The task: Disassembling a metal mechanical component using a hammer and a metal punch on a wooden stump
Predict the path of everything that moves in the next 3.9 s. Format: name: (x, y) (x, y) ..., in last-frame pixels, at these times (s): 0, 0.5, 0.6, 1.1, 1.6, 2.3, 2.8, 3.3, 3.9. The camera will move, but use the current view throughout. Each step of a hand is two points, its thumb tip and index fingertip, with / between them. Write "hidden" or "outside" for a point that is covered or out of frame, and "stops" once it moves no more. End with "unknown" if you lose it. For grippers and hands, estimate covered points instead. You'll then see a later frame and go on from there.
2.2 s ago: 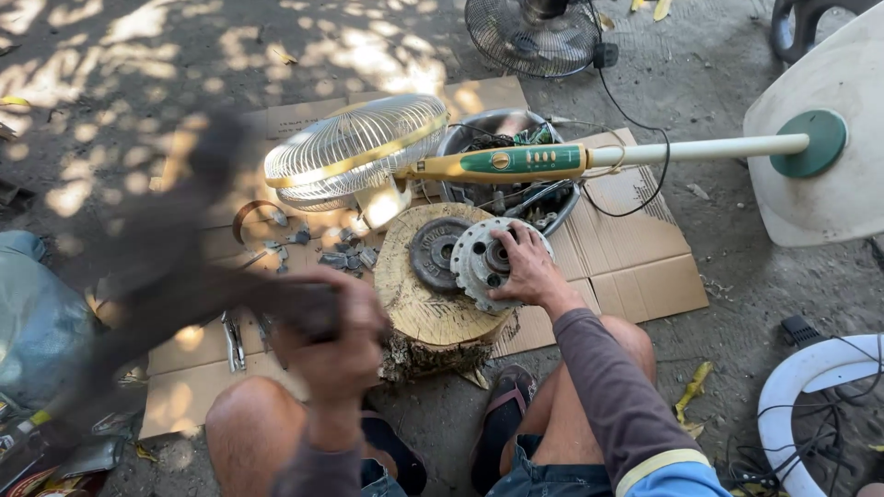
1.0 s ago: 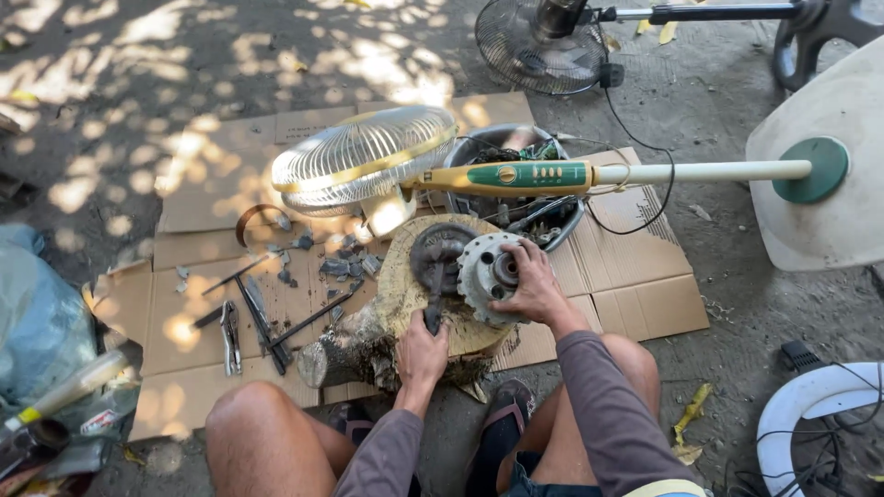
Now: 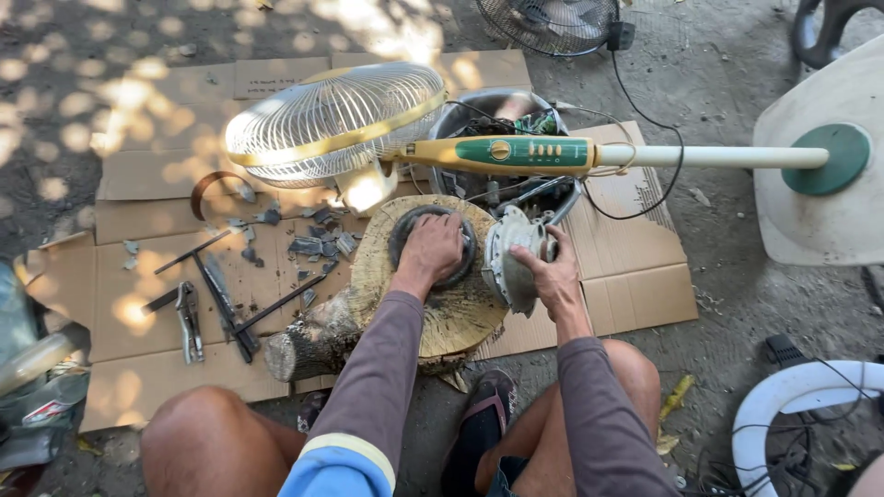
dark-handled hammer: (405, 273) (399, 262) (399, 262) (399, 262) (399, 262) (411, 308) (411, 297) (425, 242) (395, 273)
silver flanged metal hub: (518, 258) (517, 247) (513, 246) (502, 254) (497, 254) (499, 261) (492, 257) (496, 255) (485, 268)
left hand: (460, 233)/(455, 229) (457, 231)/(462, 226) (454, 231)/(459, 225) (410, 225)/(411, 214) (301, 239)/(275, 247) (406, 355)/(383, 330) (419, 326)/(412, 320) (440, 265)/(428, 273) (408, 303)/(399, 301)
right hand: (507, 247)/(545, 225) (518, 229)/(538, 214) (510, 232)/(533, 215) (492, 249)/(520, 217) (485, 250)/(514, 217) (480, 285)/(491, 227) (472, 282)/(509, 226) (477, 277)/(515, 226) (474, 304)/(493, 241)

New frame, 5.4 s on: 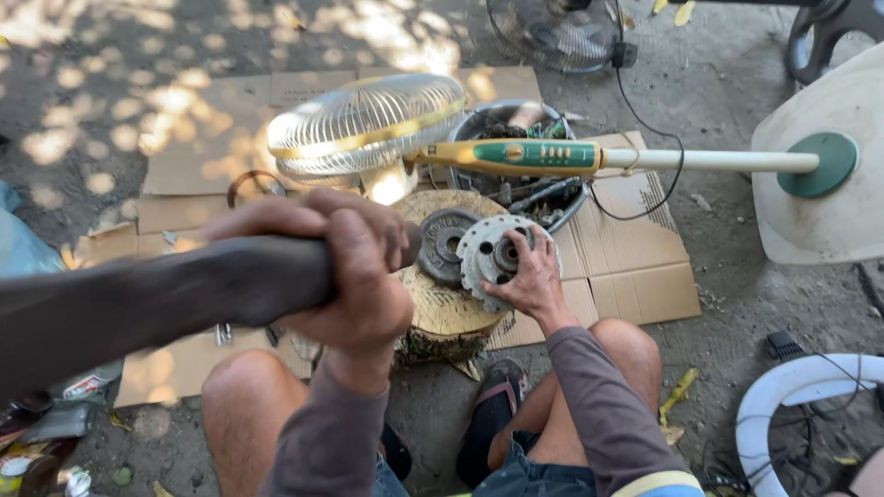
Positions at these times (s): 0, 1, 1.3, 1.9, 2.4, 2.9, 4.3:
dark-handled hammer: (249, 276) (405, 240) (361, 241) (442, 289) (446, 295) (434, 306) (438, 316)
left hand: (341, 203)/(317, 215) (438, 275)/(429, 267) (427, 257)/(414, 257) (451, 315)/(447, 309) (452, 323)/(446, 316) (446, 337)/(439, 325) (446, 349)/(442, 343)
right hand: (482, 286)/(507, 235) (480, 288)/(509, 239) (481, 289)/(511, 240) (492, 286)/(521, 240) (500, 281)/(530, 239) (488, 299)/(509, 245) (490, 290)/(506, 236)

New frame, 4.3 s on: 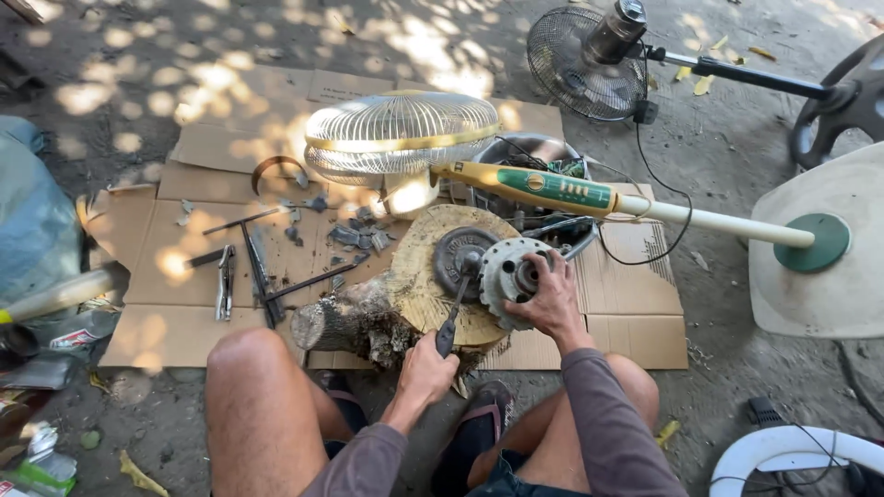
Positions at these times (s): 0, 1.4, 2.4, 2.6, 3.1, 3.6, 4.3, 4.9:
dark-handled hammer: (449, 327) (435, 316) (440, 302) (447, 304) (434, 312) (450, 317) (406, 227) (445, 329)
left hand: (451, 361)/(447, 355) (433, 341)/(427, 327) (424, 330)/(427, 291) (431, 336)/(438, 292) (452, 334)/(439, 319) (465, 337)/(460, 327) (474, 283)/(465, 279) (448, 356)/(444, 354)
right hand: (502, 308)/(525, 258) (506, 319)/(544, 246) (501, 307)/(549, 256) (501, 307)/(547, 256) (501, 311)/(536, 257) (503, 314)/(536, 264) stops

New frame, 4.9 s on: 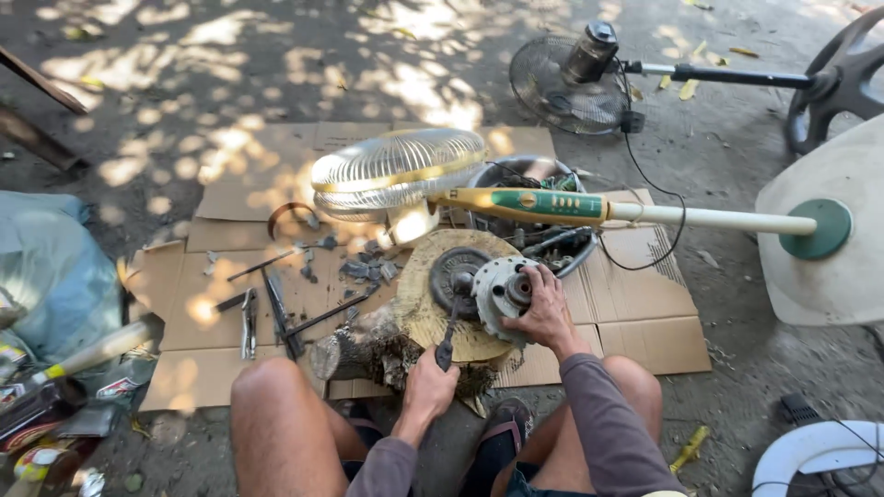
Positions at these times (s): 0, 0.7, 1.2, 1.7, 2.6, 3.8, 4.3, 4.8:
dark-handled hammer: (446, 342) (441, 347) (442, 321) (441, 345) (450, 346) (445, 335) (485, 229) (436, 265)
dark round weight plate: (463, 282) (463, 282) (463, 282) (463, 282) (463, 282) (463, 282) (475, 265) (458, 299)
left hand: (452, 369)/(447, 367) (453, 374)/(449, 368) (450, 364)/(447, 362) (448, 374)/(446, 371) (460, 372)/(456, 364) (457, 361)/(450, 358) (483, 279)/(472, 279) (448, 330)/(444, 326)
right hand: (505, 322)/(522, 269) (493, 327)/(518, 273) (497, 331)/(514, 276) (497, 331)/(509, 273) (494, 320)/(522, 267) (500, 322)/(533, 273) (503, 308)/(546, 269) (497, 329)/(525, 263)

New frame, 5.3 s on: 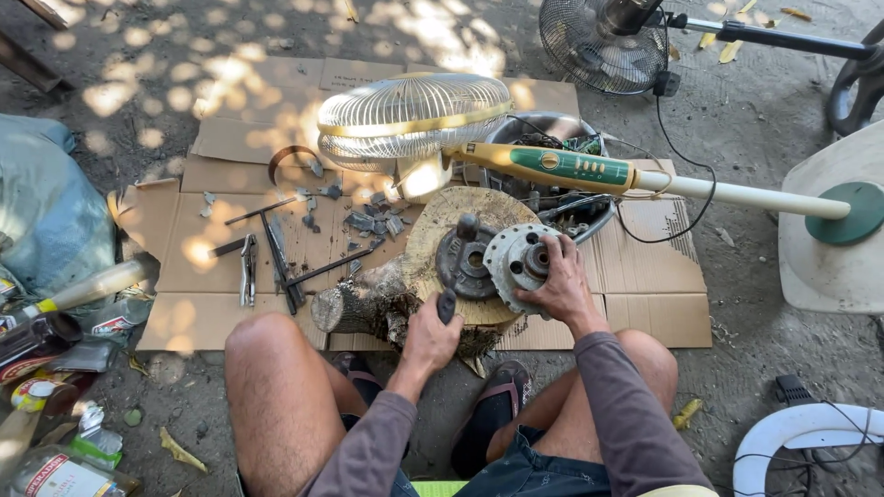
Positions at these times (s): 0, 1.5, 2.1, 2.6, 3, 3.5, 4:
dark-handled hammer: (449, 293) (447, 289) (435, 271) (435, 271) (435, 271) (439, 267) (462, 296)
left hand: (460, 315)/(456, 312) (454, 318)/(452, 310) (476, 286)/(475, 273) (469, 270)/(469, 274) (415, 245)/(397, 243) (445, 290)/(428, 275) (466, 318)/(464, 308)

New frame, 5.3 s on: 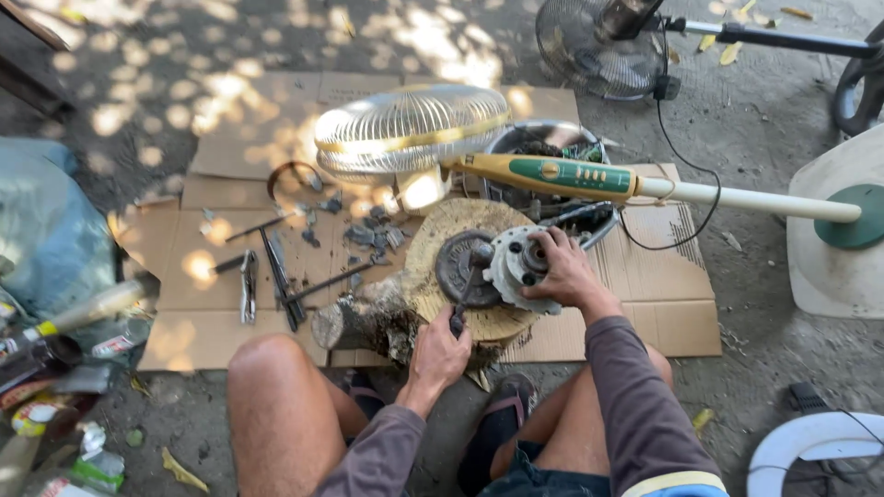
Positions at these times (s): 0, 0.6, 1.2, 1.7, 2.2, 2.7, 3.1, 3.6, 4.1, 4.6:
dark-handled hammer: (459, 312) (410, 246) (461, 321) (456, 295) (464, 323) (449, 332) (452, 329) (452, 334) (457, 322) (400, 285)
left hand: (470, 329)/(468, 326) (466, 273)/(465, 262) (466, 340)/(465, 337) (470, 313)/(475, 311) (465, 338)/(463, 333) (453, 346)/(452, 353) (456, 344)/(456, 347) (457, 349)/(454, 353) (464, 338)/(466, 337) (456, 284)/(448, 277)

